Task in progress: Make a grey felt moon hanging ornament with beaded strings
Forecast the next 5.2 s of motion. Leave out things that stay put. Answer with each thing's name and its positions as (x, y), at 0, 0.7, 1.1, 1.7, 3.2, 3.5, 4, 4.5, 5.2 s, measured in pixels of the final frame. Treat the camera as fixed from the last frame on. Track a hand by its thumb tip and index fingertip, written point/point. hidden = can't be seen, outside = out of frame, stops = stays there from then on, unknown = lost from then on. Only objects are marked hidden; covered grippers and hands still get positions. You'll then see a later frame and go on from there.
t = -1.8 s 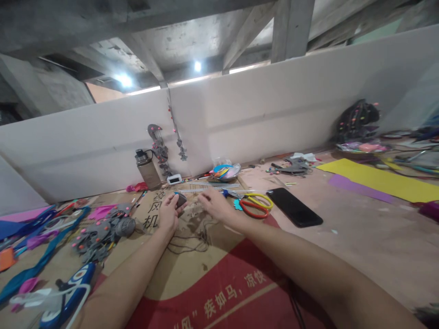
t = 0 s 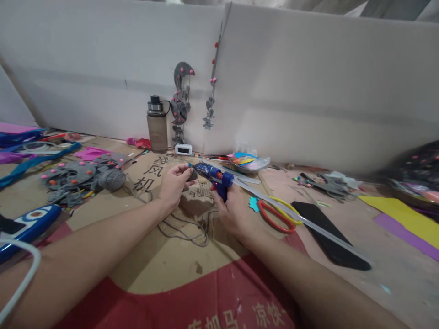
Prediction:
blue craft shape wrapped in grey yarn: (192, 174) (192, 174) (190, 172) (190, 171) (211, 183) (209, 186) stops
loose strand of grey yarn: (187, 228) (186, 229) (185, 228) (186, 227) (195, 230) stops
left hand: (196, 168)/(191, 168) (196, 169)/(192, 169) (195, 168)/(191, 168) (193, 166)/(189, 167) (215, 180)/(211, 180) stops
right hand: (214, 189)/(214, 182) (213, 190)/(213, 181) (214, 189)/(215, 179) (219, 185)/(221, 181) (214, 183)/(215, 183) (217, 183)/(215, 186) (218, 185)/(216, 187) (223, 182)/(221, 183) (217, 184)/(217, 181)

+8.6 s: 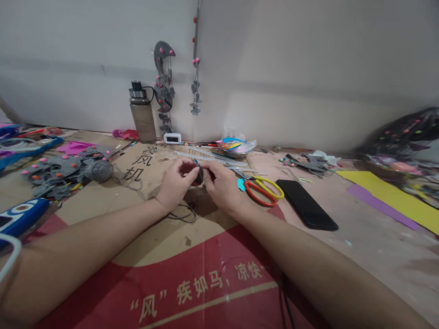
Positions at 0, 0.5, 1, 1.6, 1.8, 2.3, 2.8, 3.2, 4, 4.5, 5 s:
blue craft shape wrapped in grey yarn: (198, 175) (198, 176) (196, 172) (196, 173) (195, 173) (195, 172) (193, 168) (189, 164) (196, 167) stops
left hand: (200, 169)/(195, 167) (203, 184)/(201, 168) (199, 166)/(197, 164) (196, 162)/(196, 156) (195, 161)/(196, 159) (194, 160)/(195, 158) (194, 158)/(194, 159) (190, 155)/(190, 158) (194, 160)/(199, 160) stops
right hand: (204, 170)/(196, 167) (206, 172)/(199, 171) (204, 169)/(196, 163) (204, 170)/(196, 157) (203, 172)/(194, 158) (203, 174)/(193, 161) (203, 173)/(194, 161) (201, 174)/(193, 165) (204, 166)/(201, 159) (202, 167)/(200, 163) (203, 168)/(202, 166)

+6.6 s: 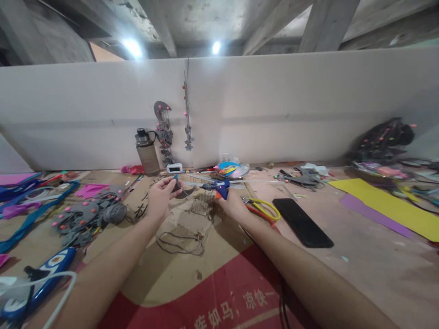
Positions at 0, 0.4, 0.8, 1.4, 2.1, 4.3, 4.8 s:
blue craft shape wrapped in grey yarn: (176, 185) (180, 190) (182, 192) (183, 192) (167, 180) (163, 179) (173, 185)
blue hot glue gun: (219, 188) (212, 186) (207, 190) (207, 191) (210, 189) (206, 194) (209, 191)
left hand: (177, 179)/(177, 178) (182, 185)/(182, 186) (185, 186)/(184, 188) (185, 187)/(185, 188) (178, 191)/(181, 187) (178, 191)/(182, 188) (178, 183)/(179, 184)
right hand: (221, 197)/(221, 193) (209, 199)/(208, 191) (206, 203)/(204, 198) stops

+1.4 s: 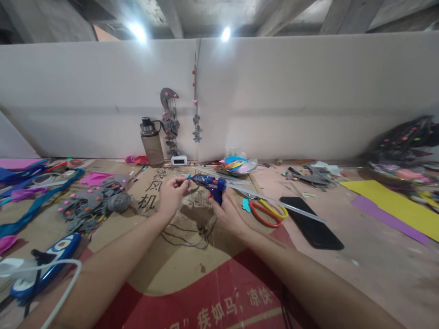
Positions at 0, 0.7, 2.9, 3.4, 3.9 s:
blue craft shape wrapped in grey yarn: (188, 185) (171, 171) (168, 170) (178, 176) (186, 181)
left hand: (191, 180)/(190, 180) (182, 183)/(186, 179) (182, 183)/(187, 180) (183, 175)/(184, 175) (190, 174)/(190, 177)

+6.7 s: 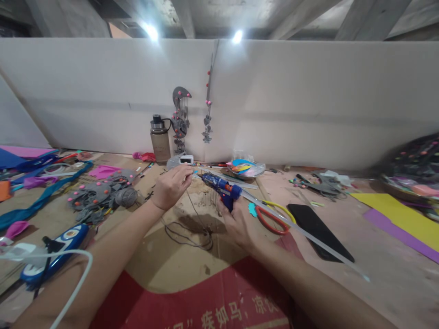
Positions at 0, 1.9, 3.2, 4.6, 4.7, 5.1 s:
blue craft shape wrapped in grey yarn: (176, 164) (192, 172) (198, 169) (197, 173) stops
blue hot glue gun: (224, 187) (227, 185) (236, 195) stops
left hand: (190, 178)/(195, 174) (199, 171)/(198, 172) (200, 166)/(198, 164) (201, 165)/(199, 165) (201, 164)/(198, 166) (199, 164)/(195, 165)
right hand: (219, 198)/(215, 196) (227, 190)/(228, 191) (198, 173)/(202, 171) (206, 176)/(198, 167) stops

